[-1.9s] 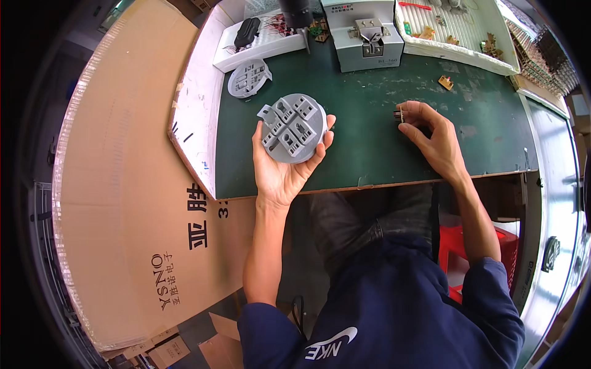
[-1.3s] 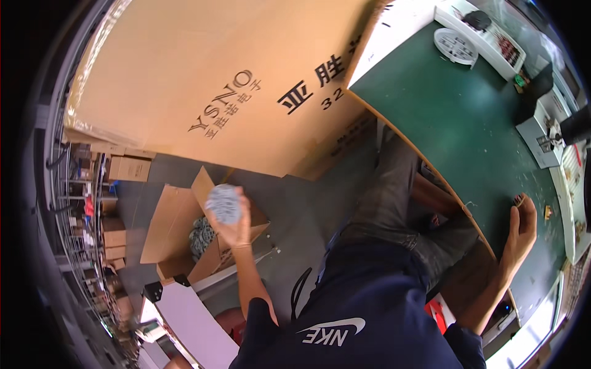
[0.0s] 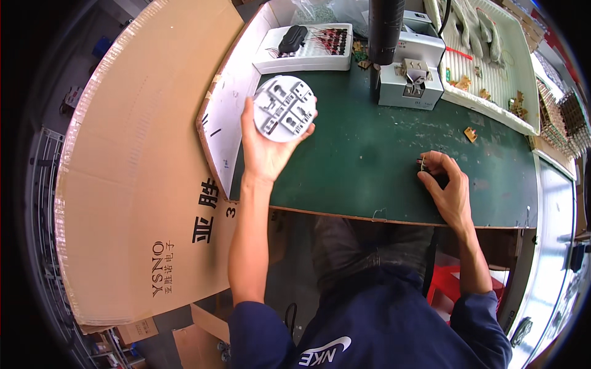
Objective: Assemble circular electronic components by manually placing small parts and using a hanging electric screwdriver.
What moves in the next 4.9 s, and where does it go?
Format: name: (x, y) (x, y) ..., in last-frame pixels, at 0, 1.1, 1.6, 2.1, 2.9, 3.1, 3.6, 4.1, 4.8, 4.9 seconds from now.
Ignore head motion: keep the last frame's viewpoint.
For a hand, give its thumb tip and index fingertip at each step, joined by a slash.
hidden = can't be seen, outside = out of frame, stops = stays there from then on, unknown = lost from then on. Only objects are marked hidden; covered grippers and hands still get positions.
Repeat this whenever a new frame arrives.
round gray plastic socket housing: (284, 109) (333, 134) (348, 137) (386, 153) stops
small green and yellow circuit board: (422, 164) (425, 159) (427, 161) (429, 167) (423, 175) (419, 179) (416, 181) (409, 145) (384, 132) (384, 132)
left hand: (243, 97)/(291, 87) (298, 116)/(338, 112) (328, 124)/(354, 118) (420, 188)/(406, 137) (409, 190)/(410, 172) (407, 185)/(409, 176) (406, 185)/(408, 175) (392, 180)/(372, 134) (398, 173)/(375, 132) (397, 173)/(375, 133)
right hand: (425, 175)/(427, 156) (424, 172)/(424, 153) (425, 174)/(424, 154) (426, 177)/(428, 156) (426, 187)/(416, 165) (420, 193)/(412, 167) (411, 192)/(409, 169) (414, 158)/(414, 135) (392, 136)/(391, 116) (393, 135)/(393, 115)

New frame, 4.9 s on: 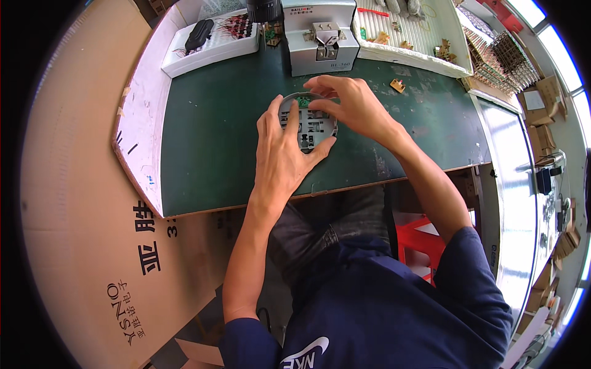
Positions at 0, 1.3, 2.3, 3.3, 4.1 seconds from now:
black electric screwdriver: (265, 10) (331, 6) (351, 26) (326, 27) (298, 16)
left hand: (328, 141)/(294, 106) (330, 142)/(299, 105) (329, 141)/(299, 103) (327, 142)/(300, 103) (316, 154)/(277, 89)
right hand: (315, 103)/(310, 83) outside outside outside (321, 100)/(297, 85)

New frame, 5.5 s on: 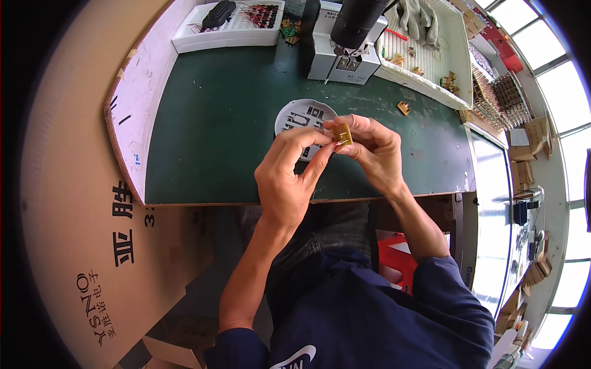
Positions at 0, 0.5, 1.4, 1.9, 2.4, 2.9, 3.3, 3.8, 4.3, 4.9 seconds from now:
round gray plastic socket housing: (306, 126) (306, 126) (314, 129) (314, 129) (313, 130) (312, 130) (312, 130) (312, 130) (342, 137) hidden
small green and yellow circuit board: (343, 135) (344, 138) (317, 106) (316, 110) (316, 110) (316, 110) (316, 110) (316, 110) (344, 109) hidden
black electric screwdriver: (358, 21) (358, 21) (358, 21) (358, 21) outside (369, 39) (363, 44) (349, 39) outside outside
left hand: (327, 146)/(321, 137) (326, 148)/(322, 141) (334, 152)/(300, 102) (332, 151)/(304, 111) (334, 151)/(303, 112) (331, 150)/(303, 110) (330, 150)/(304, 110) (328, 150)/(303, 109) (361, 172)/(340, 101) (326, 168)/(313, 119)
right hand: (337, 149)/(336, 118) (336, 152)/(337, 124) (320, 114)/(319, 96) (326, 121)/(324, 100) outside (334, 9)/(332, 13) (319, 27)/(327, 38) (302, 28)/(314, 32) (349, 120)/(349, 81) (489, 199)/(497, 190)

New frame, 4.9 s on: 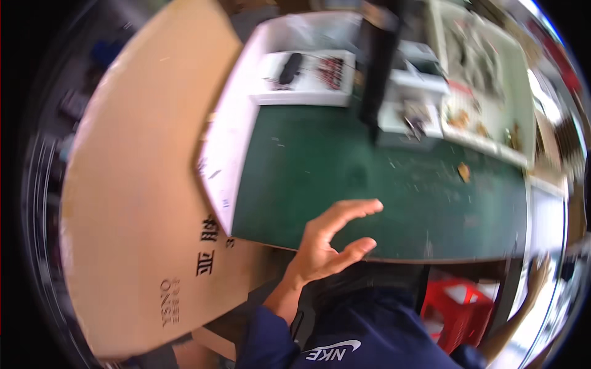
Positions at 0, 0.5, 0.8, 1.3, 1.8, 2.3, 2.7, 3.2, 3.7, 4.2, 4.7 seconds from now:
short stack of gray round housings: hidden hidden (142, 213) (175, 212) (185, 205) (199, 200) (136, 163) hidden (204, 129) (276, 145) (259, 95)
right hand: (539, 257)/(550, 247) (91, 230)/(91, 213) (94, 170)/(105, 157) (193, 219)/(182, 197) (191, 219)/(209, 173) (213, 182)/(223, 188) (154, 140)/(164, 138) (71, 57)/(81, 42) (282, 124)/(263, 110) (314, 133)/(313, 136) (311, 105)/(304, 114)

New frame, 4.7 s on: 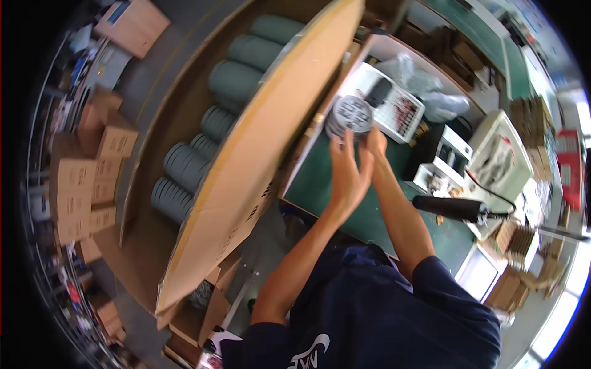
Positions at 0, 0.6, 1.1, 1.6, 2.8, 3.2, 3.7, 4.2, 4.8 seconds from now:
tall stack of gray round housings: (187, 166) (187, 166) (226, 189) (216, 190) (170, 147) (150, 183) (329, 145) (335, 159) (351, 162)
left hand: (368, 159)/(348, 135) (190, 159)/(171, 152) (201, 150)/(197, 152) (182, 149)/(181, 152) (153, 148)/(178, 136) (120, 146)/(164, 114) (252, 163)/(211, 143) (350, 180)/(327, 161) (365, 183)/(358, 164)
right hand: (370, 125)/(360, 128) (166, 187)/(177, 155) (213, 210)/(238, 171) (213, 212)/(235, 164) (174, 171)/(147, 127) (160, 272)/(104, 206) (412, 172)/(407, 131) (376, 171)/(358, 160) (377, 180)/(371, 173)

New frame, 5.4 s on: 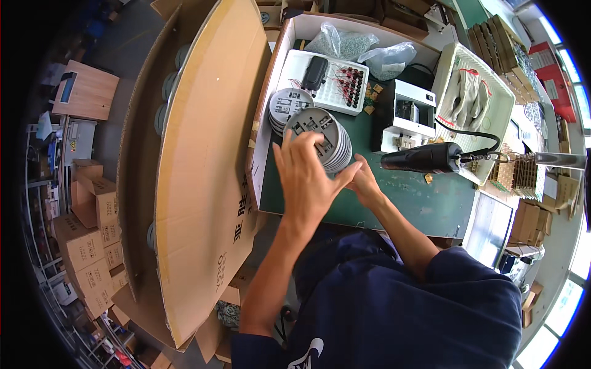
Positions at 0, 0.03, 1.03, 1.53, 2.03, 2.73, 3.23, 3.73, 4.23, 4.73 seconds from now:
tall stack of gray round housings: (320, 140) (321, 139) (352, 105) (345, 101) (312, 117) stops
tall stack of gray round housings: (151, 235) (151, 235) (151, 235) (151, 235) (151, 235) (195, 249) (187, 254) (172, 265) (171, 266) (154, 282)
left hand: (347, 164)/(319, 134) (349, 159)/(319, 128) (365, 118)/(360, 97) (371, 114)/(356, 83) (142, 204)/(154, 204) (167, 219)/(171, 231) (154, 229)/(157, 229) (143, 252)/(144, 252) (141, 254)/(142, 253) (128, 276)/(138, 279)
right hand: (347, 167)/(353, 156) (346, 166)/(352, 156) (329, 140)/(320, 139) (325, 157)/(322, 158) (176, 313)/(173, 280) (203, 269)/(207, 232) (204, 272)/(202, 225) (200, 279)/(184, 231) (209, 273)/(184, 234) (199, 286)/(170, 249)

